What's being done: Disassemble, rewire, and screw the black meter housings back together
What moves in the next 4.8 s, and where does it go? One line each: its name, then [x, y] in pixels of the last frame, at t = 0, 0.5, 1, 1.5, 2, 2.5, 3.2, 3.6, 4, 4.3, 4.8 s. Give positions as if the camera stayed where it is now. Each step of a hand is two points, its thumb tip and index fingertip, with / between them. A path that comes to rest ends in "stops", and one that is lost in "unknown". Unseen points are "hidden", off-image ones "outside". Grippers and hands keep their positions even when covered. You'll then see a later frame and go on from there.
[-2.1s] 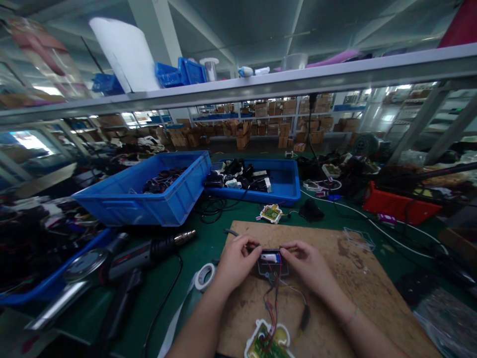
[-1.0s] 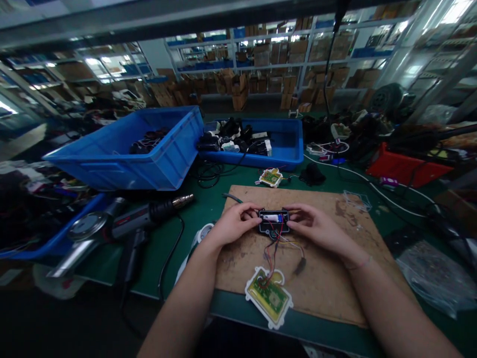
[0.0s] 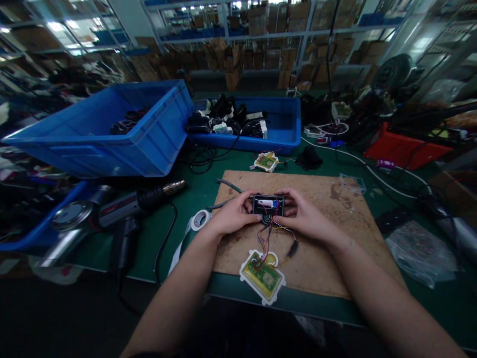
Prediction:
black meter housing: [268, 207] [268, 204] [268, 204] [268, 204] [269, 203] [270, 205] [271, 203] [270, 204] [274, 205] stops
white display module with green circuit board: [262, 275] [262, 275] [262, 275] [262, 275] [262, 275] [262, 275] [262, 275] [262, 275] [263, 273] [256, 255] [251, 246]
left hand: [262, 219]/[260, 195] [263, 215]/[260, 192] [266, 221]/[261, 193] [259, 217]/[260, 192] [262, 215]/[261, 193] [263, 215]/[262, 193] [262, 199]/[256, 201] [280, 229]/[272, 234] [266, 221]/[269, 213] [267, 212]/[273, 201] [271, 203]/[275, 200]
right hand: [275, 218]/[277, 196] [276, 217]/[275, 190] [273, 219]/[273, 192] [276, 218]/[274, 191] [276, 216]/[274, 192] [276, 216]/[275, 192] [283, 208]/[281, 188] [281, 198]/[277, 195] [277, 206]/[270, 202] [276, 212]/[270, 203] [275, 206]/[270, 203]

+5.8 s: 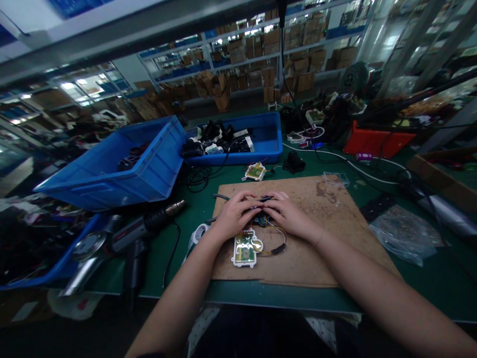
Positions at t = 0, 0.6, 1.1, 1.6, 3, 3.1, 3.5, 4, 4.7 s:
left hand: [257, 209]/[264, 205] [257, 208]/[262, 206] [260, 207]/[261, 204] [256, 208]/[258, 208] [256, 206]/[260, 200] [256, 206]/[260, 202] [258, 209]/[261, 208] [257, 205]/[258, 206] [250, 201]/[257, 211]

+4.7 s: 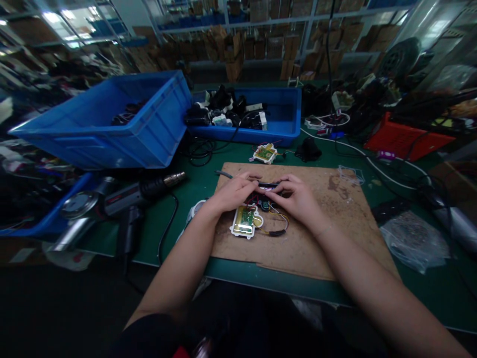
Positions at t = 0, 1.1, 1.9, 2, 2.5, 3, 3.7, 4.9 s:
black meter housing: [266, 196] [267, 196] [270, 196] [270, 195] [269, 196] [276, 197] [271, 195] [270, 195]
left hand: [259, 183]/[265, 195] [262, 199]/[262, 195] [261, 198]/[261, 197] [261, 198]/[261, 196] [262, 217]/[267, 215] [273, 209]/[282, 209] [268, 198]/[269, 199] [264, 194]/[269, 195]
right hand: [269, 194]/[271, 195] [271, 192]/[271, 194] [272, 205]/[273, 195] [268, 205]/[274, 196] [271, 194]/[274, 198] [275, 195]/[271, 193] stops

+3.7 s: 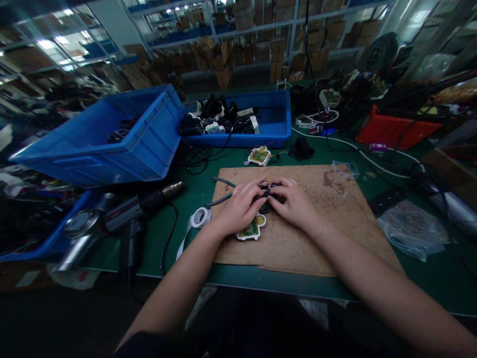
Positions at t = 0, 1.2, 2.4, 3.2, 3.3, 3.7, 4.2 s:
white display module with green circuit board: [250, 229] [251, 223] [249, 216] [247, 216] [248, 216] [246, 211] [257, 184]
left hand: [263, 200]/[264, 201] [260, 197]/[265, 196] [262, 192]/[259, 183] [248, 229]/[239, 199] [250, 227]/[241, 199] [245, 219]/[237, 201] [255, 189]/[250, 169]
right hand: [268, 197]/[265, 196] [269, 199]/[264, 192] [266, 196]/[263, 191] [268, 211]/[262, 192] [265, 217]/[262, 192] [262, 214]/[262, 194] [258, 213]/[262, 200]

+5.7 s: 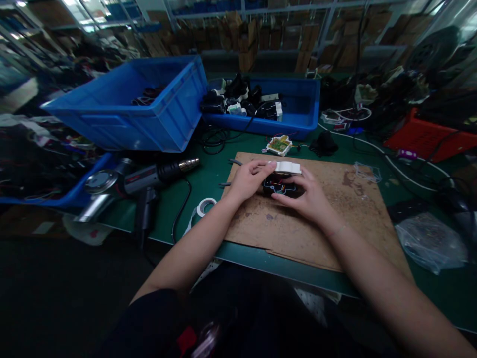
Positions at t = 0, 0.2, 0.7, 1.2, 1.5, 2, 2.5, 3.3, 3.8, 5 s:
white display module with green circuit board: [285, 168] [285, 169] [282, 165] [284, 169] [285, 171] [286, 171] [285, 175] [285, 175] [285, 178] hidden
left hand: [275, 164]/[275, 165] [276, 166]/[277, 166] [271, 161]/[273, 166] [273, 165]/[276, 164] [274, 167]/[276, 166] [276, 170]/[276, 168] [277, 175]/[277, 168] [278, 180]/[277, 170] [278, 183]/[278, 173] unknown
right hand: [275, 197]/[281, 185] [275, 193]/[281, 184] [277, 189]/[280, 178] [278, 187]/[281, 179] [279, 187]/[283, 182] [282, 187]/[300, 174] [282, 188]/[291, 168] [284, 188]/[293, 171] [282, 193]/[294, 176] unknown

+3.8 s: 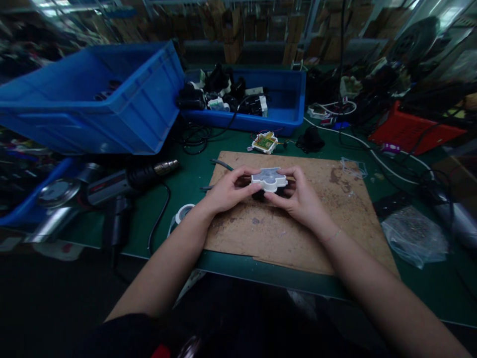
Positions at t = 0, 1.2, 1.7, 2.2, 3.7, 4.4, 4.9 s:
black meter housing: [265, 193] hidden hidden [278, 217] [272, 227] stops

